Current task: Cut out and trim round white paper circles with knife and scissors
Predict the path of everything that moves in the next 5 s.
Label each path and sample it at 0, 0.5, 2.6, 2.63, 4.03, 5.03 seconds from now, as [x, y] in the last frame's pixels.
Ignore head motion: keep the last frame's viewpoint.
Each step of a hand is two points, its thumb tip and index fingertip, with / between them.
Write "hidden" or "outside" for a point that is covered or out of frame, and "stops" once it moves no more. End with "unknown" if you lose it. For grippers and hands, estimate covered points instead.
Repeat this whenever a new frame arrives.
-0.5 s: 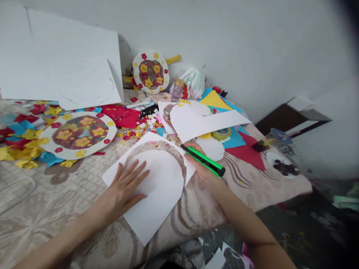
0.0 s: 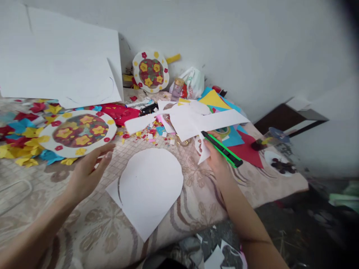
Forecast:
green utility knife: hidden [238, 143] [187, 156] [187, 157] [191, 163] [188, 164]
round white paper cutout: [151, 185] [151, 185] [137, 142] [136, 142] [139, 141] [142, 142]
pointed white paper offcut: [144, 231] [144, 231] [163, 169] [163, 168] [164, 160] [159, 167]
left hand: [115, 152]/[115, 147] [126, 160]/[125, 154] [115, 152]/[112, 155] [116, 153]/[112, 156] [122, 159]/[120, 158] [132, 168]/[130, 161]

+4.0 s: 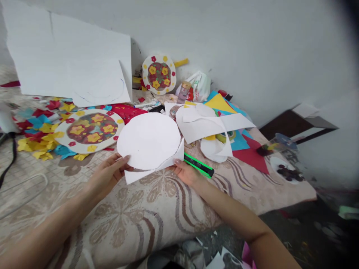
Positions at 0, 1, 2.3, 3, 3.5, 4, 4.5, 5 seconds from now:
green utility knife: [197, 164] [195, 165] [195, 165] [200, 157] [200, 159] [221, 146] [185, 157] [184, 163]
round white paper cutout: [149, 140] [151, 142] [141, 134] [146, 184] [145, 183] [143, 186] [142, 200] [139, 193]
pointed white paper offcut: [171, 161] [166, 167] [170, 163] [177, 151] [177, 150] [207, 146] stops
left hand: [131, 157]/[128, 157] [140, 166]/[138, 160] [141, 170]/[134, 178] [132, 165]/[128, 152] [131, 156]/[128, 161] [130, 159]/[129, 159] [132, 163]/[130, 169] [132, 163]/[129, 166]
right hand: [173, 162]/[173, 151] [173, 162]/[172, 157] [174, 156]/[178, 156] [182, 155]/[188, 145] [182, 155]/[189, 144] [213, 137]/[222, 130] [165, 157]/[165, 145] unknown

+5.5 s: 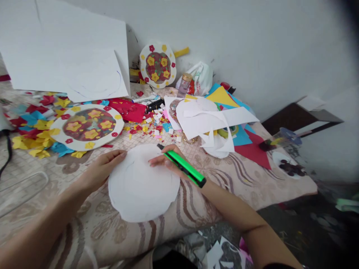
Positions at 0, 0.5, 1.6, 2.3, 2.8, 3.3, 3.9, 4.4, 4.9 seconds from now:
green utility knife: [184, 167] [187, 157] [188, 152] [194, 149] [189, 159] [201, 149] [205, 156] [199, 163] [191, 153]
round white paper cutout: [144, 183] [147, 170] [151, 165] [151, 165] [155, 182] [150, 163] [145, 162] [143, 150] [148, 152]
left hand: [131, 156]/[131, 156] [129, 153]/[127, 155] [127, 152]/[127, 144] [129, 158]/[128, 145] [133, 164]/[137, 149] [126, 154]/[126, 141] [120, 149]/[118, 137] [117, 148]/[111, 138] [120, 146]/[119, 142]
right hand: [168, 160]/[167, 152] [174, 146]/[178, 138] [175, 147]/[179, 138] [181, 140]/[184, 134] [174, 150]/[174, 141] [189, 137]/[190, 131] [192, 142]/[194, 136] [183, 148]/[183, 142] [175, 147]/[182, 138]

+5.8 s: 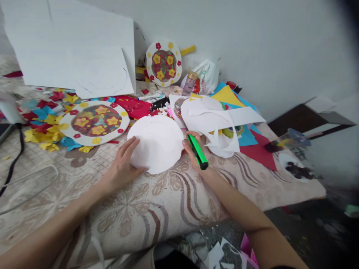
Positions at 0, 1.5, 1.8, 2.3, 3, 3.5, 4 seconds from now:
green utility knife: [197, 150] [191, 157] [190, 159] [192, 156] [194, 152] [192, 154] [191, 152]
round white paper cutout: [156, 143] [154, 176] [154, 181] [153, 182] [151, 188] [152, 192] [149, 195]
left hand: [146, 167]/[141, 141] [137, 152]/[137, 146] [139, 153]/[140, 148] [140, 155]/[141, 149] [138, 155]/[141, 156] [134, 153]/[137, 155] [135, 153]/[135, 154]
right hand: [182, 143]/[187, 135] [176, 152]/[178, 139] [174, 154]/[176, 142] unknown

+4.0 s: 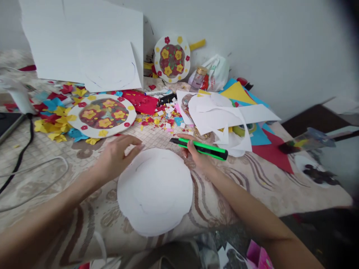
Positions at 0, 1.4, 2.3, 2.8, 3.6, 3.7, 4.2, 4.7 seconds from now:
green utility knife: [200, 148] [188, 148] [188, 150] [189, 153] [193, 152] [191, 152] [192, 155] hidden
left hand: [141, 146]/[141, 147] [161, 184]/[171, 176] stops
right hand: [187, 140]/[176, 137] [169, 150]/[165, 147] [169, 151]/[164, 149] [170, 152]/[165, 150] [172, 150]/[169, 147] [172, 151]/[168, 149] [171, 153]/[167, 153] unknown

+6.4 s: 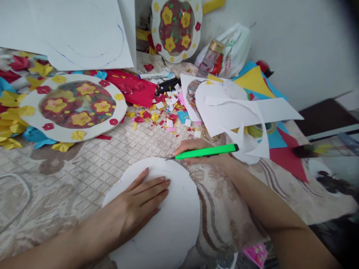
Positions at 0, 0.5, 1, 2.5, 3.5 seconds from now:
green utility knife: hidden hidden [213, 147] [210, 149] [207, 151]

